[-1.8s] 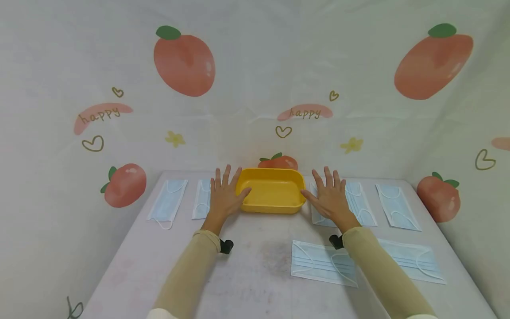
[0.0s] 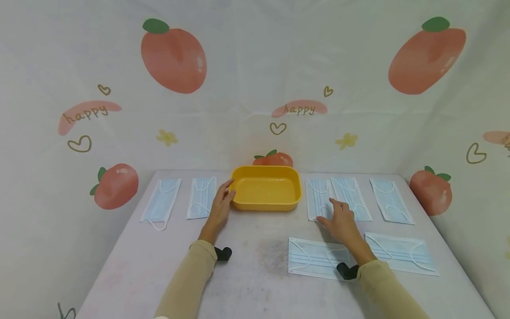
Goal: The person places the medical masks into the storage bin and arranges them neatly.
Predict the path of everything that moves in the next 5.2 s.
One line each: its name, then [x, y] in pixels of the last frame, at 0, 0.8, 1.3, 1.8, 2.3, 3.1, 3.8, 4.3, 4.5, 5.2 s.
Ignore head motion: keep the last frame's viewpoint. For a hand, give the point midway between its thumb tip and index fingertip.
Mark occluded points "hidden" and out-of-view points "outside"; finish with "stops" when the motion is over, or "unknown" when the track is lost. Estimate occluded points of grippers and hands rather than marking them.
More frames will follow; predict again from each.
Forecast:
light blue medical mask: [319, 199] [319, 199] [320, 200] [322, 198] [328, 192] [333, 178] [309, 169] [292, 167] [285, 169] [269, 176]
right hand: [324, 211] [325, 213] [328, 212] [333, 211] [344, 202] [354, 183] [333, 167] [315, 162] [307, 162] [287, 167]

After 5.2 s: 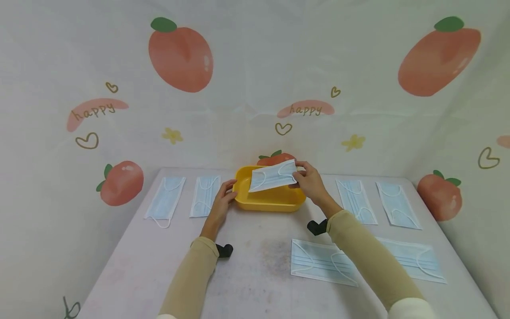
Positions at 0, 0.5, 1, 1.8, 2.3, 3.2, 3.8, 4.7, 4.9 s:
light blue medical mask: [273, 176] [266, 182] [261, 185] [262, 193] stops
right hand: [292, 168] [282, 172] [276, 175] [270, 179] [264, 186] [282, 187] [297, 188] [326, 192] [334, 194]

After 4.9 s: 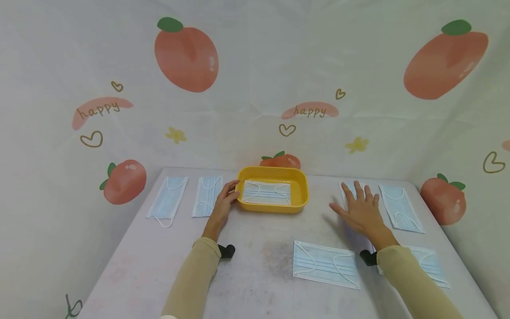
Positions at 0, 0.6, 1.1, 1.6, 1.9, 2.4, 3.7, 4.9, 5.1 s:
light blue medical mask: [358, 204] [358, 204] [358, 204] [358, 204] [358, 204] [358, 202] [365, 196] [355, 178] [352, 177]
right hand: [337, 195] [357, 204] [364, 208] [367, 214] [366, 213] [369, 214] [382, 203] [380, 182] [377, 178]

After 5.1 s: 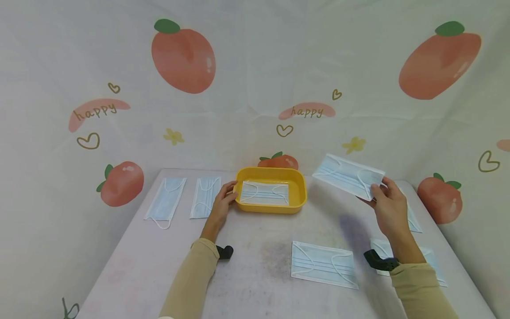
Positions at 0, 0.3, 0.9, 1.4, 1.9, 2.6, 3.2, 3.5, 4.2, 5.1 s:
light blue medical mask: [349, 176] [342, 174] [324, 169] [302, 168] [286, 171] [268, 180] [261, 185] [261, 186] [262, 191] [264, 194]
right hand: [374, 178] [368, 174] [350, 166] [327, 163] [309, 165] [286, 168] [278, 175] [277, 176] [273, 178] [268, 184]

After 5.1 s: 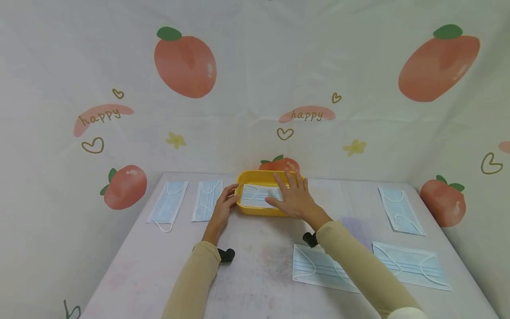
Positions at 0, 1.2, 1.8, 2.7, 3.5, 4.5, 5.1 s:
right hand: [269, 186] [304, 196] [325, 196] [368, 203] [398, 209] [407, 221] [411, 220]

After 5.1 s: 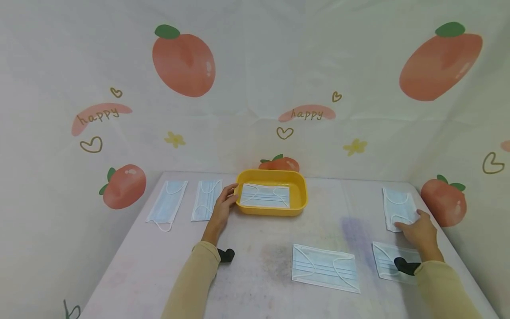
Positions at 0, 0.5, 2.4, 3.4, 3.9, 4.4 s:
light blue medical mask: [400, 209] [398, 207] hidden [321, 176] [301, 179] [282, 183]

